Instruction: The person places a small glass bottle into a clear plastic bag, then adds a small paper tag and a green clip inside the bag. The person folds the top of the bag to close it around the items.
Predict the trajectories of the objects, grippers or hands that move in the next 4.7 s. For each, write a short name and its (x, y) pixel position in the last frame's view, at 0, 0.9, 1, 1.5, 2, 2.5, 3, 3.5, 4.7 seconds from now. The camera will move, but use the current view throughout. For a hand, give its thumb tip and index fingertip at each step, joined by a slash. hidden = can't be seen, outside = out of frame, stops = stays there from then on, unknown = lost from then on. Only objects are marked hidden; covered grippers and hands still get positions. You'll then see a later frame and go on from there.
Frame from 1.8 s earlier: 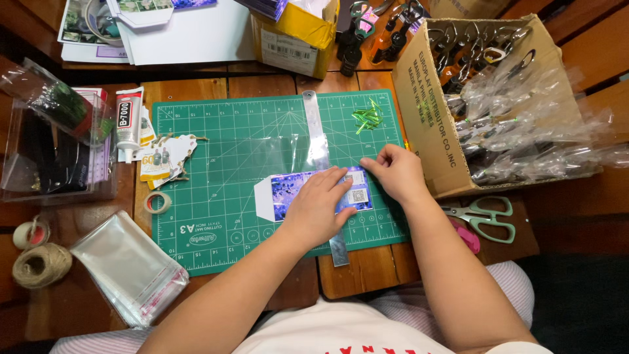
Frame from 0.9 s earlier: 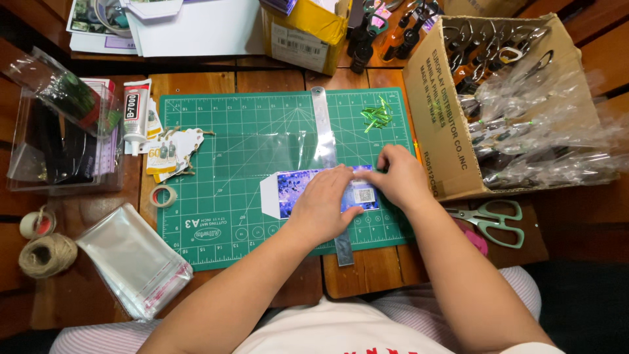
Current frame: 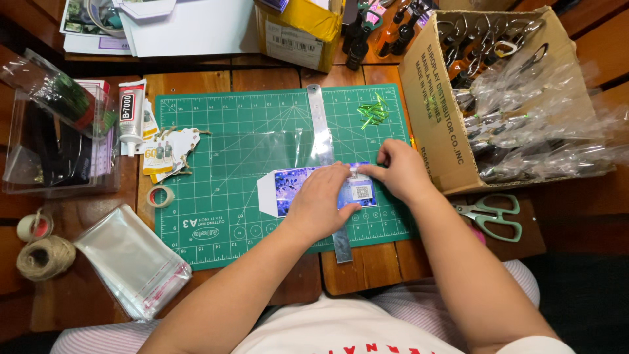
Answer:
right hand: (360, 171)/(381, 162) (370, 208)/(375, 175) (373, 210)/(375, 172) (369, 204)/(381, 169) (365, 189)/(382, 167) (357, 175)/(378, 167) (358, 163)/(381, 160) (364, 159)/(381, 162) (358, 162)/(380, 159)

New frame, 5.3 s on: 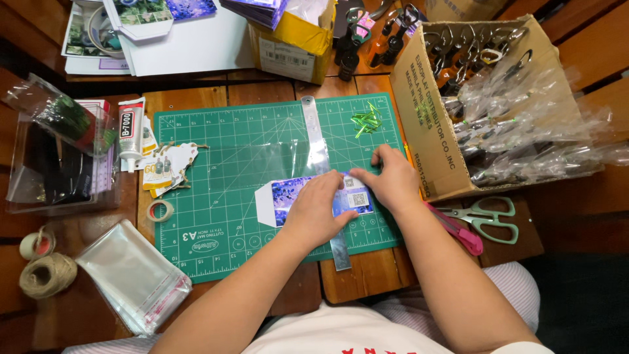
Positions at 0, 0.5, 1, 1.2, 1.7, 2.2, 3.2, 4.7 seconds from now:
purple printed paper envelope: (314, 199) (314, 198) (314, 198) (314, 199) (314, 198) (315, 199) (316, 199) (318, 150)
left hand: (353, 217)/(341, 191) (354, 217)/(341, 190) (353, 216)/(341, 190) (354, 218)/(340, 191) (353, 217)/(340, 191) (354, 217)/(341, 193) (352, 231)/(357, 174) (317, 108)/(308, 76)
right hand: (353, 174)/(376, 165) (359, 205)/(376, 175) (361, 215)/(371, 181) (367, 213)/(374, 179) (356, 174)/(377, 165) (352, 173)/(374, 168) (375, 200)/(379, 180) (308, 209)/(293, 145)

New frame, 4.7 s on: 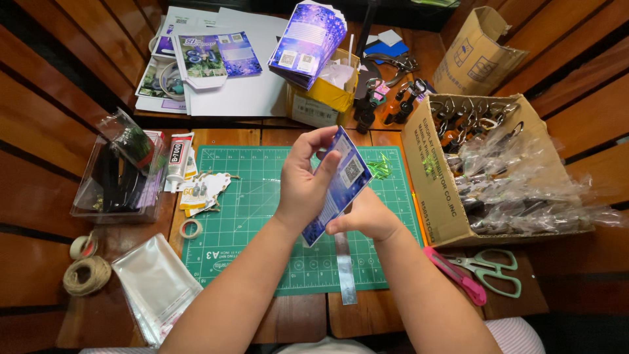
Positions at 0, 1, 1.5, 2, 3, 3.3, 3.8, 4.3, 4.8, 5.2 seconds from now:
purple printed paper envelope: (336, 185) (341, 176) (327, 159) (326, 159) (311, 137) (311, 170) (311, 188) (387, 191) (362, 93) (316, 22)
left hand: (340, 152)/(334, 128) (371, 212)/(350, 127) (365, 183)/(319, 123) (357, 174)/(314, 125) (219, 111)/(276, 123) (237, 120)/(303, 134) (241, 128)/(316, 136) (298, 163)/(333, 154) (335, 206)/(307, 183) (335, 218)/(325, 200)
right hand: (323, 235)/(315, 181) (327, 223)/(331, 151) (345, 193)/(361, 183) (352, 185)/(360, 180) (478, 218)/(502, 208) (497, 233)/(520, 228) (461, 230)/(487, 226) (341, 192)/(372, 161) (352, 109)/(362, 95) (318, 21)/(317, 19)

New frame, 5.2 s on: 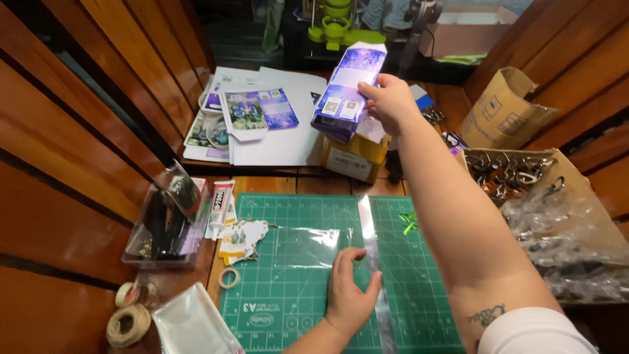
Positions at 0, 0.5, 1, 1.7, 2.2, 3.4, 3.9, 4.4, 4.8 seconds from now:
purple printed paper envelope: (351, 84) (345, 97) stops
steel ruler: (375, 270) (375, 270) (375, 270) (374, 269) (381, 261) (406, 286) stops
clear plastic bag: (316, 248) (316, 248) (316, 248) (316, 248) (320, 245) (348, 291) (344, 296) stops
amber mini bottle keychain: hidden hidden hidden hidden hidden hidden hidden (559, 176) (552, 163)
black mini bottle keychain: hidden hidden hidden hidden hidden hidden hidden (555, 193) (564, 180)
left hand: (376, 273)/(365, 253) (375, 271)/(365, 251) (374, 269)/(365, 251) (366, 266)/(361, 259) (375, 258)/(365, 232) (367, 239)/(366, 242) (366, 241)/(364, 248) (367, 243)/(367, 242) (368, 242)/(367, 244)
right hand: (359, 86)/(357, 85) (354, 96)/(372, 89) (373, 91)/(378, 88) (373, 325)/(378, 302) (408, 318)/(402, 283) (610, 232)/(602, 204) (556, 181)/(552, 185) (584, 182)/(572, 174) (588, 164)/(575, 158)

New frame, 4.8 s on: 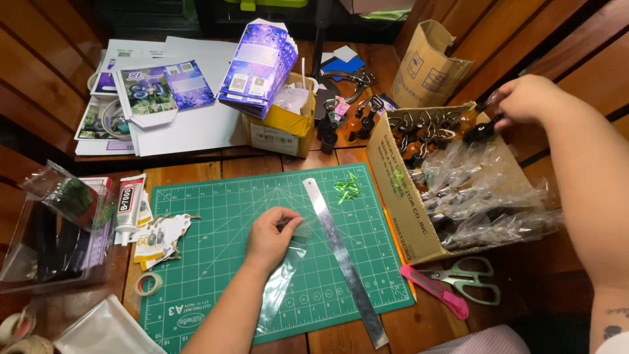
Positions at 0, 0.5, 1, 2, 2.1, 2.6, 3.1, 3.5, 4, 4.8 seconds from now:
clear plastic bag: (282, 278) (281, 278) (282, 280) (283, 262) (283, 262) (283, 262) (283, 262) (280, 268) (281, 259) (277, 254)
amber mini bottle keychain: (469, 116) (469, 128) (482, 94) (261, 207) (254, 205) (243, 204) (263, 205) (297, 206) (332, 220) (339, 218)
black mini bottle keychain: (480, 132) (491, 121) (505, 108) (277, 200) (272, 197) (260, 158) stops
left hand: (299, 220)/(299, 221) (298, 220)/(298, 222) (300, 220)/(299, 222) (277, 206)/(260, 196) (270, 200)/(252, 196) (259, 197)/(243, 197) (281, 203)/(261, 196) (301, 230)/(266, 196) (291, 224)/(281, 214) (280, 203)/(284, 212)
right hand: (498, 114)/(488, 109) (476, 130)/(464, 126) (529, 74)/(512, 53) (270, 193)/(268, 182) (271, 191)/(268, 183) (262, 141)/(252, 132) (263, 183)/(263, 155) (316, 197)/(314, 191) (365, 212)/(362, 208) (379, 212)/(375, 206)

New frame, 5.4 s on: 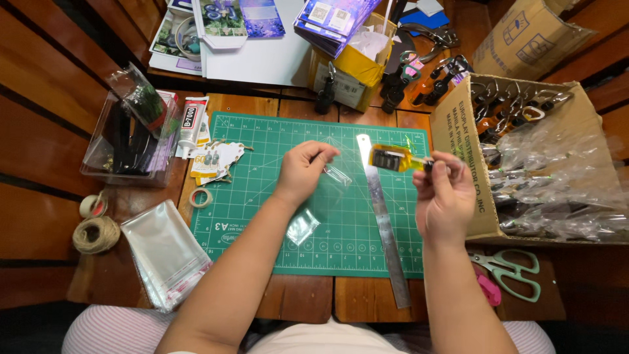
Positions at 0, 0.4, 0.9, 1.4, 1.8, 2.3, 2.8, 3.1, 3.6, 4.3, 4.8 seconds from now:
amber mini bottle keychain: (393, 159) (382, 140) (378, 147) (371, 143) (365, 148) (365, 153) (385, 141) (386, 142) (383, 140) (365, 155) (361, 161)
left hand: (334, 149)/(337, 155) (340, 163)/(336, 155) (338, 158)/(337, 162) (328, 149)/(333, 162) (336, 152)/(339, 158) (333, 152)/(334, 153) (337, 155)/(336, 158) (333, 150)/(341, 150) (334, 148)/(342, 154) (339, 152)/(345, 150) (349, 169)/(346, 150)
right hand: (443, 165)/(439, 156) (436, 139)/(433, 130) (432, 143)/(428, 134) (425, 145)/(423, 137) (418, 148)/(414, 142) (413, 151)/(409, 145) (439, 143)/(437, 134) (441, 143)/(439, 134) (436, 142)/(434, 132) (417, 147)/(412, 138) (401, 142)/(396, 135)

